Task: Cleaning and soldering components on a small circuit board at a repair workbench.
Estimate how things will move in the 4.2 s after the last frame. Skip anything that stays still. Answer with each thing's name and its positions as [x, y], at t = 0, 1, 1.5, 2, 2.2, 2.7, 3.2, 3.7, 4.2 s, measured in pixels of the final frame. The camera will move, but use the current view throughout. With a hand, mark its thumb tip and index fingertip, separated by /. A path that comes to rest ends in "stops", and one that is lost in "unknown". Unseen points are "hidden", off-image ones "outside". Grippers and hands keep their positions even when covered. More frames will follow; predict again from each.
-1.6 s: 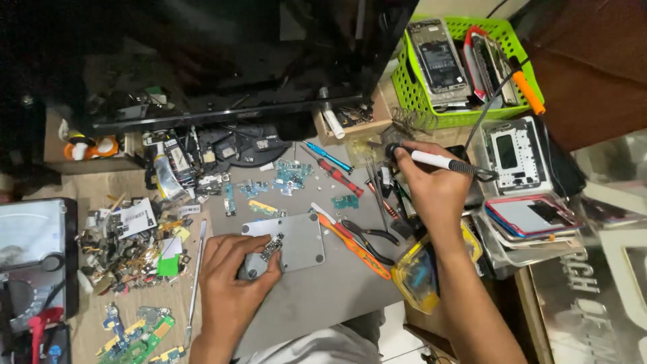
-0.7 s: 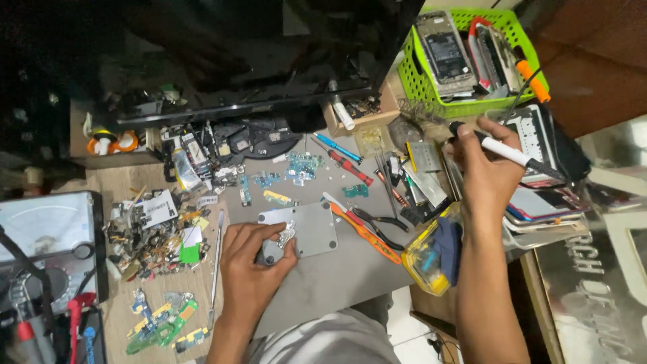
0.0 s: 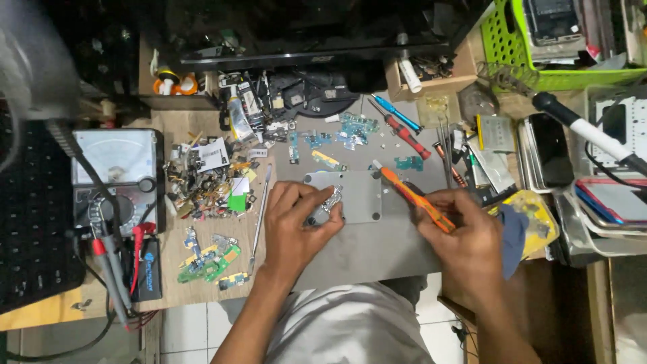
orange toothbrush: [417, 199] [372, 206] [375, 214] [388, 194] [389, 192] [381, 199] [376, 202] [418, 227] [405, 208]
right hand: [421, 212]/[427, 198] [373, 212]/[365, 205] [376, 219]/[368, 210] [395, 197]/[385, 190] [397, 195]/[388, 191] [391, 202]/[379, 198] [386, 203]/[373, 201] [426, 238]/[417, 223] [565, 156]/[550, 145]

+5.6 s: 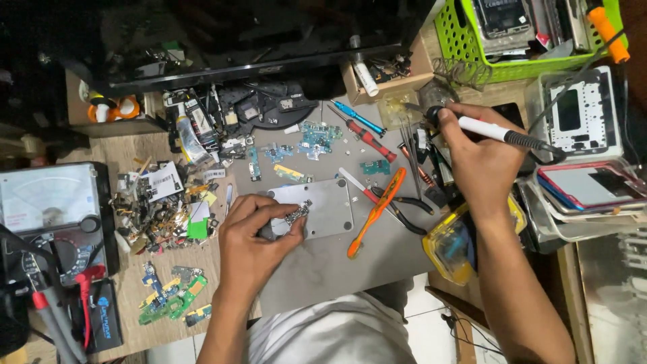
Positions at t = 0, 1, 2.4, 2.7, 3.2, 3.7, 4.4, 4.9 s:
white and black soldering iron: [469, 124] [421, 192] [400, 192] [401, 191] [403, 191] [413, 222] [401, 225] [401, 226]
right hand: [444, 110]/[448, 108] [386, 200]/[389, 188] [364, 193]/[366, 190] [366, 193]/[368, 187] [367, 193]/[372, 185] [380, 211]/[386, 203] [371, 215]/[373, 207] [369, 218]/[376, 208]

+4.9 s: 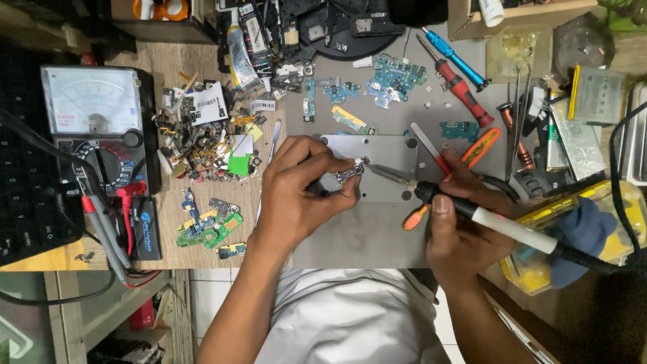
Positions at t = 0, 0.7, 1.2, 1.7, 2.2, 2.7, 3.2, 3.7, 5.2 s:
right hand: [441, 198]/[453, 187] [438, 192]/[445, 186] [439, 193]/[447, 187] [437, 199]/[449, 190] [435, 200]/[440, 188] [435, 199]/[439, 188] [441, 201]/[446, 189] [437, 200]/[441, 188] [449, 199]/[459, 191]

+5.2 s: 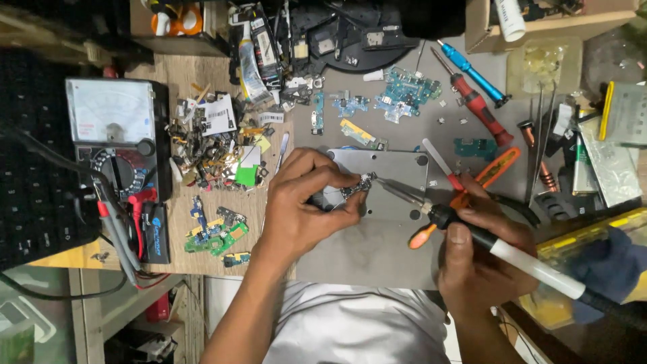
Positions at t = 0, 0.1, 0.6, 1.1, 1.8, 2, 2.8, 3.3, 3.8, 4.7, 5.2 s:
white and black soldering iron: [499, 249] [499, 249] [495, 268] [491, 258] [478, 252] [476, 252] stops
right hand: [458, 224]/[471, 215] [460, 225]/[465, 212] [454, 241]/[469, 230] [443, 232]/[465, 219] [433, 230]/[449, 214] stops

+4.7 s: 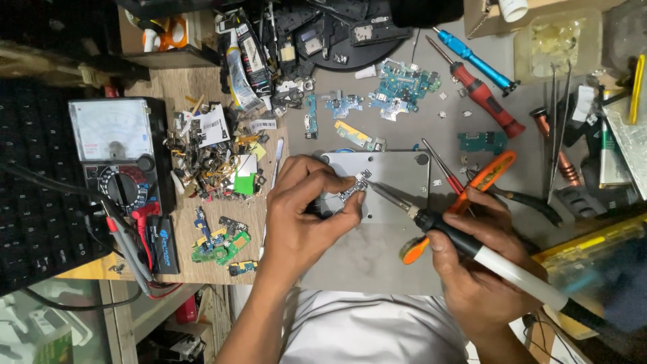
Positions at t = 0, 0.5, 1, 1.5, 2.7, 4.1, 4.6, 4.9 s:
white and black soldering iron: [483, 256] [481, 256] [482, 255] [592, 280] outside outside outside outside
small dark circuit board with silver components: [354, 187] [354, 187] [353, 187] [352, 190] [343, 192] [331, 260] [323, 275] [326, 273]
left hand: [360, 193]/[352, 190] [360, 194]/[352, 189] [360, 194]/[352, 191] [354, 196]/[352, 186] [346, 206]/[340, 185] [338, 280]/[339, 248] [338, 296]/[326, 270] [342, 297]/[325, 269]
right hand: [436, 231]/[452, 215] [435, 229]/[450, 216] [436, 230]/[451, 216] [533, 239]/[560, 229] outside outside outside [635, 351]/outside

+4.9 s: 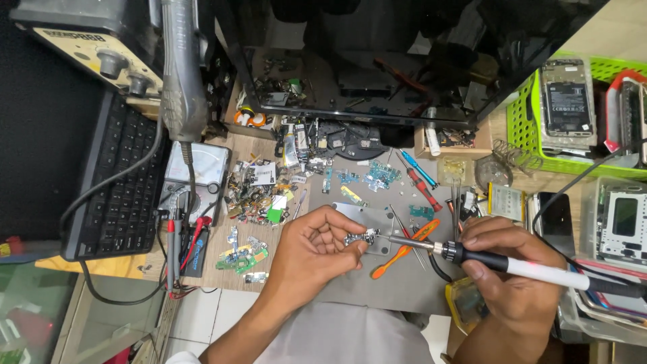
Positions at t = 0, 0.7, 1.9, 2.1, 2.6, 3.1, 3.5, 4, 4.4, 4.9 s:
white and black soldering iron: [516, 267] [513, 264] [513, 280] [512, 282] [516, 284] [517, 286] [521, 289] [515, 285] [514, 285] [521, 286]

